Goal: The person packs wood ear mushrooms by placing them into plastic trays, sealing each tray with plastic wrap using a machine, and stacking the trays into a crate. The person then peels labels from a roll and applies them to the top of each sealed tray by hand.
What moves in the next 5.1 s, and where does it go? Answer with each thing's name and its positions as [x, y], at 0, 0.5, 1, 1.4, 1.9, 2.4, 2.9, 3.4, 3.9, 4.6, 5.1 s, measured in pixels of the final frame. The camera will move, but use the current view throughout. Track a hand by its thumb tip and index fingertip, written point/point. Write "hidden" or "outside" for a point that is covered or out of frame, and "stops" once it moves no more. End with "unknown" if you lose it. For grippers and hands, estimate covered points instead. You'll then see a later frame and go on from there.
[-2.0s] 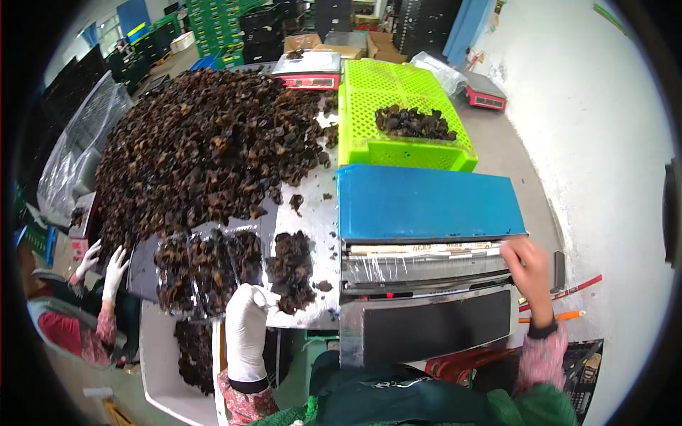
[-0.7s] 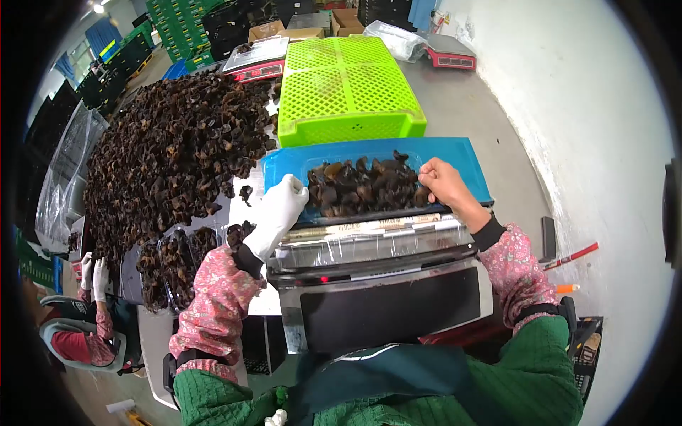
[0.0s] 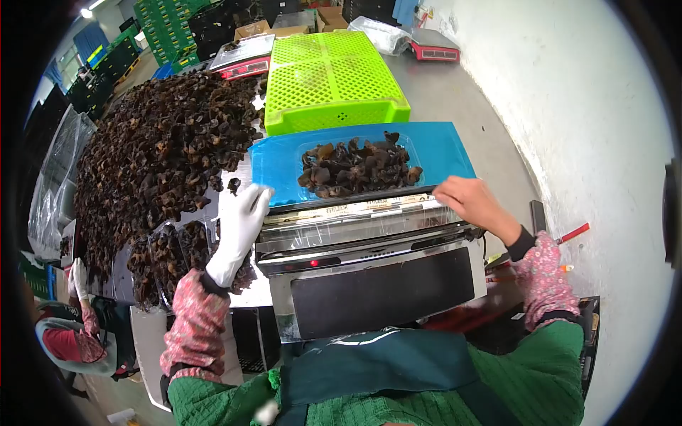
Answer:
left hand: [269, 196]/[269, 196] [340, 190]/[336, 163] stops
right hand: [441, 192]/[442, 191] [360, 172]/[364, 165] [363, 172]/[368, 164] [366, 168]/[370, 169] [364, 170]/[368, 168] [368, 170]/[369, 168] [367, 170]/[369, 171] [363, 176]/[366, 170] [378, 147]/[370, 151] [412, 155]/[408, 159] [511, 154]/[505, 157]

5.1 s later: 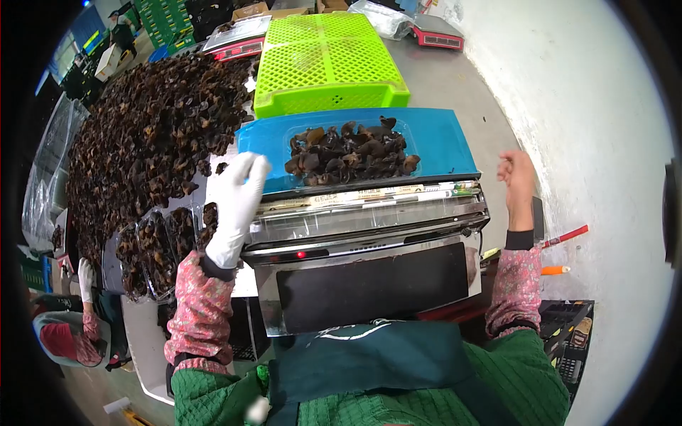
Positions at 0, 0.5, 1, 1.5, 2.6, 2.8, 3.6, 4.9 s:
clear plastic wrap film: [362, 218] [362, 218] [362, 218] [362, 218] [358, 218] [352, 214] [349, 143] [357, 204]
left hand: [261, 163]/[262, 166] [301, 187]/[300, 179] [327, 191]/[331, 173] [328, 188]/[333, 170] [231, 225]/[258, 211] [235, 219]/[263, 207] [191, 79]/[204, 77] [287, 139]/[293, 150]
right hand: [515, 149]/[509, 151] [404, 171]/[404, 163] [358, 153]/[356, 142] [355, 152]/[351, 146] [475, 194]/[454, 188] [456, 198]/[437, 192] [494, 103]/[484, 97] [420, 130]/[414, 149]

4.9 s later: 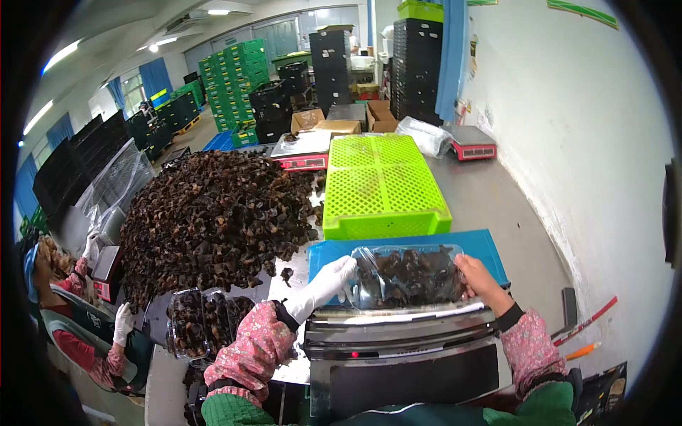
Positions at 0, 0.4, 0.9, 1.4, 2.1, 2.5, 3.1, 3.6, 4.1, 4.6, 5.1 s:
clear plastic tray of wood ear mushrooms: [408, 277] [406, 363] [403, 379] [411, 401] [407, 419] outside outside [585, 415] outside hidden hidden
left hand: [355, 263]/[358, 271] [345, 347]/[348, 356] [353, 362]/[358, 376] [352, 403]/[355, 407] [369, 414]/[373, 425] [380, 407]/[384, 417] outside outside [529, 424]/outside [414, 414]/[425, 417] [224, 385]/[236, 384]
right hand: [458, 255]/[453, 271] [476, 329]/[467, 341] [466, 348]/[457, 363] [473, 384]/[476, 385] [425, 411]/[421, 408] [444, 400]/[425, 407] outside unknown

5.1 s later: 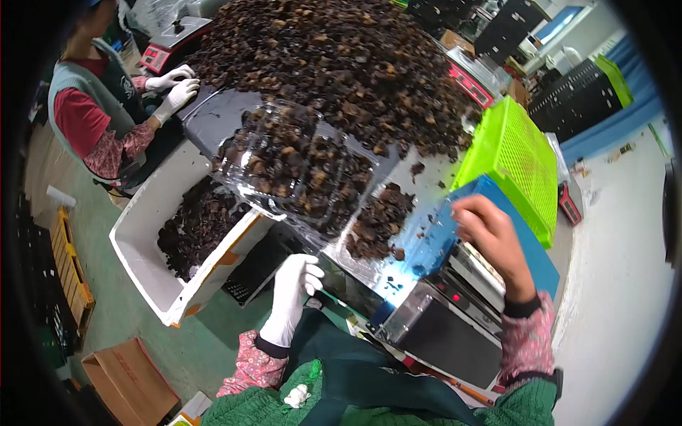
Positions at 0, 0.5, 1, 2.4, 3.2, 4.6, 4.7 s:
clear plastic tray of wood ear mushrooms: [277, 152] [284, 156] [327, 165] [525, 266] [525, 266] [535, 273] [532, 290]
clear plastic wrap film: hidden hidden hidden [498, 299] [541, 262] [491, 296] [491, 309]
left hand: [299, 258]/[313, 262] [253, 189]/[263, 200] [269, 184]/[272, 203] [478, 261]/[485, 259] [560, 188]/[557, 191] [524, 234]/[514, 242] [519, 249]/[509, 258]
right hand: [467, 214]/[459, 211] [307, 102]/[307, 102] [395, 130]/[397, 131] [543, 335]/[544, 329] [596, 292]/[593, 288] [558, 291]/[545, 296] [556, 307]/[544, 313]

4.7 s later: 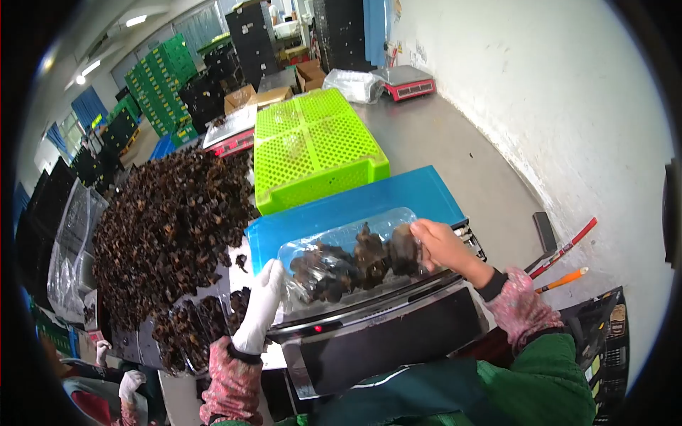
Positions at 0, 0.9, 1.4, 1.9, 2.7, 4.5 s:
clear plastic tray of wood ear mushrooms: [351, 261] [382, 350] [397, 377] [402, 377] [383, 421] hidden
left hand: [279, 263]/[288, 275] [319, 348]/[331, 357] [316, 391]/[325, 399] [347, 378]/[359, 380] [377, 390]/[393, 397] unknown
right hand: [415, 226]/[415, 242] [436, 313]/[439, 315] [482, 331]/[485, 324] [423, 365]/[417, 371] [412, 414]/[424, 409] unknown

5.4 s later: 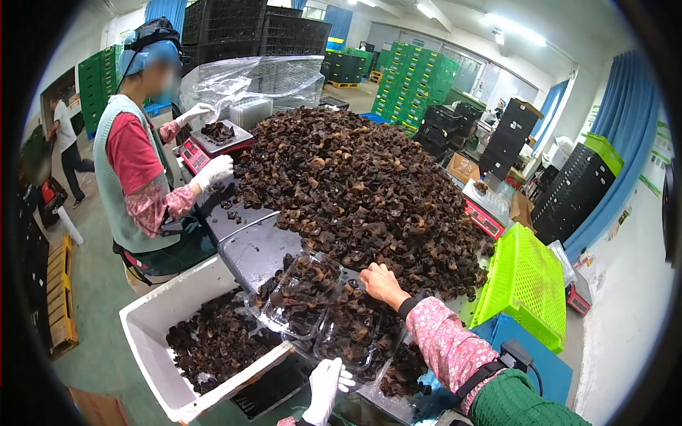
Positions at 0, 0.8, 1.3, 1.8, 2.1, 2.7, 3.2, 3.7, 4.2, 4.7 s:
clear plastic tray of wood ear mushrooms: [357, 325] [466, 354] [537, 368] [529, 369] stops
clear plastic wrap film: [509, 407] [509, 407] [509, 407] [509, 407] [509, 407] [509, 407] [509, 407] [509, 407] [506, 404] [553, 368]
left hand: [339, 361]/[343, 369] [445, 367]/[438, 381] [534, 351]/[522, 358] [524, 354]/[509, 355] [521, 353]/[511, 359] [529, 368]/[523, 372] [521, 367]/[516, 373] [492, 380]/[503, 379] [490, 388]/[500, 386] [554, 304]/[552, 305]
right hand: [363, 278]/[363, 276] [520, 331]/[519, 333] [566, 379]/[565, 381] [562, 375]/[560, 378] [570, 375]/[570, 377] [557, 355]/[557, 354] [574, 382]/[570, 384] [557, 419]/[556, 411] [554, 411]/[553, 408] [604, 367]/[601, 366]

